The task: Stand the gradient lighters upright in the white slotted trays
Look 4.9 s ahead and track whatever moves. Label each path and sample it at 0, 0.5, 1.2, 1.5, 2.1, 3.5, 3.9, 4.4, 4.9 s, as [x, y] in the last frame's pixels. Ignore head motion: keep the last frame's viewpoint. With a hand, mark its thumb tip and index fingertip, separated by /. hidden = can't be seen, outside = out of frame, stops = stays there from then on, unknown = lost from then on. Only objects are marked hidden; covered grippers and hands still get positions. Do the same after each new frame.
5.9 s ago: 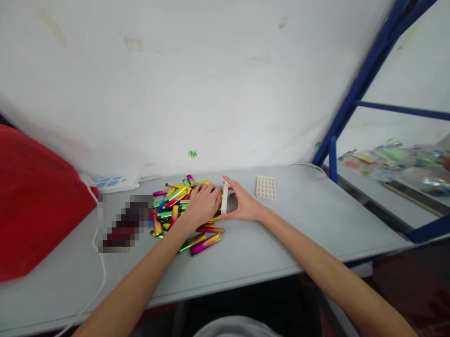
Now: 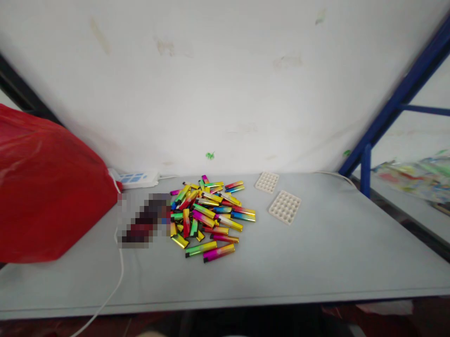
white slotted tray: [285, 206] [285, 206] [285, 206] [285, 206] [279, 206] [269, 207] stops
red-gold gradient lighter: hidden hidden hidden hidden hidden [222, 196] [231, 192] [271, 187] [270, 193]

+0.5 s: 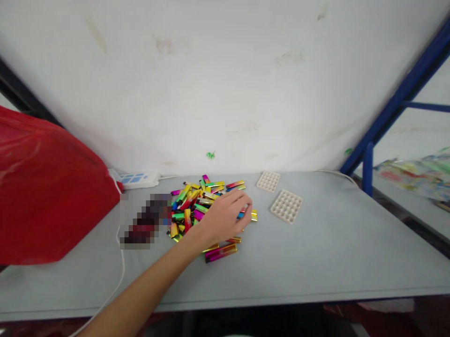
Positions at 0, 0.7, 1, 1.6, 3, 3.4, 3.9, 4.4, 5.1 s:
white slotted tray: [287, 206] [287, 206] [287, 206] [280, 204] [272, 206] stops
red-gold gradient lighter: hidden hidden hidden hidden [224, 195] [233, 191] [273, 186] [272, 191] [272, 190]
left hand: [249, 207]/[252, 210] [247, 209]/[244, 210] [239, 206]/[239, 209] [233, 200]/[236, 197] [226, 186]/[225, 200] [236, 188]/[235, 193] [276, 186]/[274, 183] [275, 192]/[276, 188] [208, 170]/[205, 167]

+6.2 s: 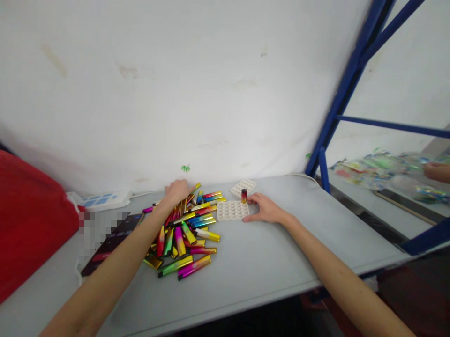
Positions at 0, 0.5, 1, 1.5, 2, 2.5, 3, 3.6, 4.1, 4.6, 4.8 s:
green-gold gradient lighter: [194, 190] [194, 190] [203, 185] [216, 211] [216, 216] [219, 211] [243, 202] stops
blue-gold gradient lighter: [200, 198] [200, 198] [200, 198] [200, 198] [200, 198] [200, 198] [200, 198] [200, 198] [200, 194] [194, 188] [198, 196]
left hand: [196, 187]/[187, 189] [195, 191]/[194, 192] [201, 187]/[194, 187] [222, 210]/[220, 210] [219, 207]/[218, 223] [226, 204]/[225, 207] [244, 203]/[246, 200] [239, 197]/[240, 190] [203, 196]/[199, 191] [196, 185]/[191, 178] [197, 191]/[194, 184]

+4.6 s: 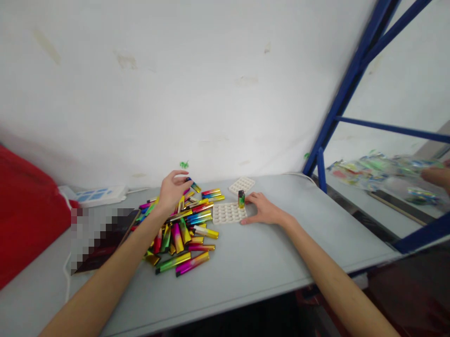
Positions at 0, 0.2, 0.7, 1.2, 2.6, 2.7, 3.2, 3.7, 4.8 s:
blue-gold gradient lighter: [193, 184] [196, 193] [208, 211] [204, 213] [240, 205] stops
red-gold gradient lighter: [211, 192] [211, 192] [211, 192] [211, 192] [211, 192] [211, 192] [211, 192] hidden [213, 210]
left hand: [194, 182]/[189, 174] [196, 188]/[193, 181] [212, 200]/[217, 205] [207, 205]/[204, 220] [243, 205]/[245, 202] [243, 205]/[246, 199] [204, 190]/[204, 187] [199, 179]/[196, 180] [218, 203]/[213, 216]

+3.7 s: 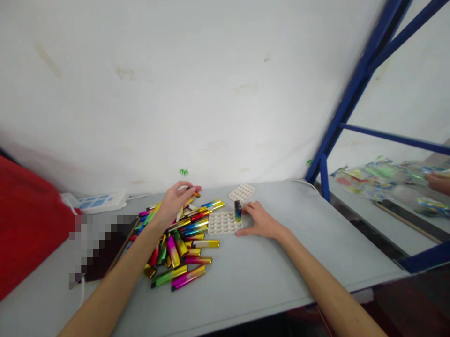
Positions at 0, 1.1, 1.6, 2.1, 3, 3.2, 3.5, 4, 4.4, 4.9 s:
red-gold gradient lighter: hidden [210, 222] [217, 216] [239, 218] stops
blue-gold gradient lighter: hidden [214, 207] [214, 207] [214, 207] [214, 207] [214, 207] [213, 205] [199, 206] [203, 220] [204, 222]
left hand: [197, 190]/[195, 189] [216, 215]/[210, 230] [226, 214]/[221, 216] [245, 221]/[244, 216] [210, 203]/[208, 203] [209, 206]/[207, 206] [205, 207]/[204, 206] [200, 193]/[197, 192] [205, 206]/[208, 223] [207, 211]/[208, 226]

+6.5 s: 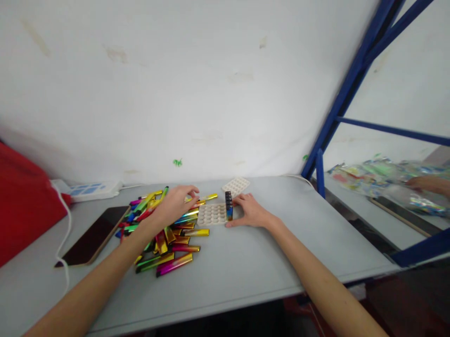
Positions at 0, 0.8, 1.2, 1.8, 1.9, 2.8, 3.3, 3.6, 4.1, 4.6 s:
silver-gold gradient lighter: [188, 198] [184, 190] [195, 202] [199, 208] [199, 208] [218, 197] [221, 200] stops
gold gradient lighter: [208, 198] [208, 198] [208, 198] [208, 198] [208, 198] [208, 198] [208, 198] [208, 198] [208, 197] [193, 192]
left hand: [201, 199]/[201, 196] [192, 189]/[190, 187] [201, 194]/[202, 204] [201, 198]/[201, 213] [202, 200]/[201, 213] [222, 196]/[222, 195] [224, 201]/[226, 196] [212, 193]/[212, 190] [205, 201]/[200, 200] [197, 181]/[197, 182]

